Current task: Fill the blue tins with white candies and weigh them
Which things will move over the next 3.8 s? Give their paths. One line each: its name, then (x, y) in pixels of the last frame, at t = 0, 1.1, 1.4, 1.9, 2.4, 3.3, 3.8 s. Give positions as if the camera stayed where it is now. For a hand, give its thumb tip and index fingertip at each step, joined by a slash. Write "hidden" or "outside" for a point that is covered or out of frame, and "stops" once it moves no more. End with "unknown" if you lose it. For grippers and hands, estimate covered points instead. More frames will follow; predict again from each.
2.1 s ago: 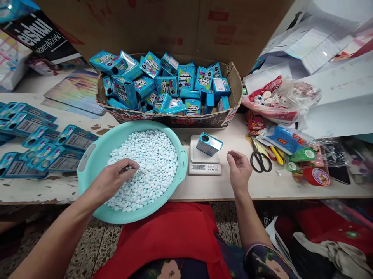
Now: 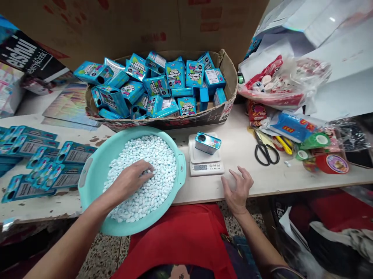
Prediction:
left hand: (154, 174)/(153, 172) (188, 136)/(191, 141) (200, 135)/(207, 134) (163, 162)/(163, 159) (148, 193)/(151, 187) (150, 201)/(158, 197) (147, 195)/(160, 190)

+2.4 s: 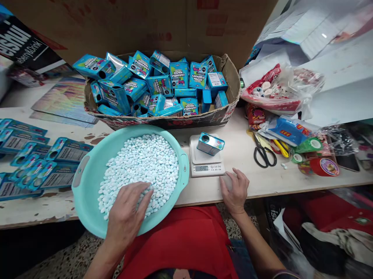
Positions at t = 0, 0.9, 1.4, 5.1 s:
blue candy tin: (210, 144) (210, 144) (210, 144) (25, 151)
left hand: (150, 193)/(153, 187) (153, 201)/(161, 197) (149, 196)/(161, 190) (47, 150)/(32, 137)
right hand: (223, 178)/(227, 172) (225, 177)/(227, 173) (225, 177)/(227, 173) (221, 167)/(225, 160)

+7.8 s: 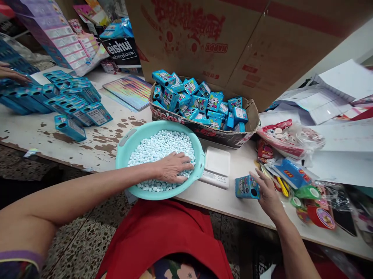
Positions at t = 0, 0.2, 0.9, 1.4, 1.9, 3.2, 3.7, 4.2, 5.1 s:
blue candy tin: (247, 188) (247, 189) (218, 163) (176, 157) (177, 159) (177, 159) (182, 155) (181, 160) (178, 161)
handful of white candies: hidden hidden (149, 151) (153, 136) (163, 138) (168, 145) hidden hidden hidden
left hand: (186, 178)/(191, 170) (177, 178)/(180, 174) (154, 141)/(153, 144) (152, 119)/(153, 125) (166, 121)/(166, 126) (174, 126)/(173, 134) (162, 153)/(161, 151) (161, 158)/(159, 160) (169, 129)/(166, 139)
right hand: (260, 189)/(250, 174) (258, 191)/(245, 179) (219, 164)/(228, 155) (172, 160)/(181, 152) (172, 160)/(181, 152) (172, 162)/(179, 154) (179, 158)/(187, 151) (178, 159)/(187, 152) (172, 162)/(179, 155)

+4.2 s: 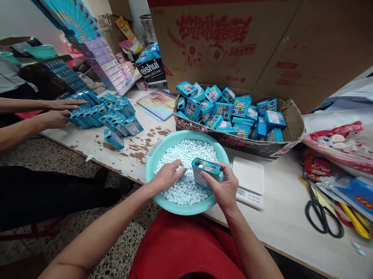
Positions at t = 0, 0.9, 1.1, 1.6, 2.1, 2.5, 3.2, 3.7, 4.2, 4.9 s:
blue candy tin: (206, 172) (203, 174) (203, 174) (204, 170) (193, 169) (192, 170) (258, 165) (255, 168) (255, 168) (234, 163)
left hand: (186, 169)/(183, 171) (194, 142)/(191, 151) (195, 142)/(192, 148) (190, 136)/(186, 143) (171, 140)/(169, 147) (176, 139)/(174, 146) (182, 179)/(182, 169) (186, 182)/(182, 178) (178, 155)/(179, 156) (183, 139)/(181, 151)
right hand: (203, 172)/(212, 165) (197, 176)/(204, 167) (197, 176)/(204, 167) (200, 174)/(208, 165) (189, 173)/(197, 163) (185, 175)/(192, 164) (258, 166)/(269, 163) (297, 193)/(304, 193) (300, 204)/(305, 204) (234, 171)/(242, 161)

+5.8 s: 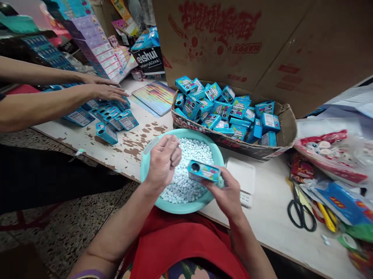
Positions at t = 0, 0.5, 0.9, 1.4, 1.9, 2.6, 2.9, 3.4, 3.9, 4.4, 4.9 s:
blue candy tin: (204, 173) (248, 173) stops
left hand: (179, 139)/(178, 148) (185, 179)/(185, 172) (185, 181)/(184, 180) (173, 162)/(175, 162) (178, 160)/(181, 158) (223, 160)/(219, 159) (248, 164)/(249, 167) (250, 162)/(254, 166) (227, 165)/(221, 165) (191, 178)/(186, 179) (189, 178)/(186, 177)
right hand: (205, 180)/(210, 169) (247, 176)/(255, 172) (276, 192)/(282, 189) (282, 205)/(285, 203) (257, 215)/(265, 212) (249, 212)/(258, 210) (250, 212)/(259, 209) (251, 212)/(259, 209) (252, 212)/(258, 209) (239, 188)/(240, 182) (247, 196)/(248, 193)

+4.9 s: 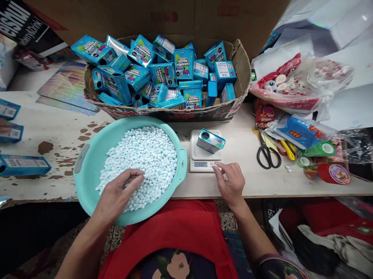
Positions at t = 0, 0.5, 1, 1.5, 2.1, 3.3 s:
left hand: (143, 178)/(143, 177) (147, 174)/(151, 178) (165, 156)/(164, 158) (204, 131)/(208, 133) (159, 163)/(159, 160) (201, 145)/(201, 142)
right hand: (213, 167)/(214, 164) (153, 196)/(155, 188) (212, 184)/(211, 179) (214, 181)/(214, 175) stops

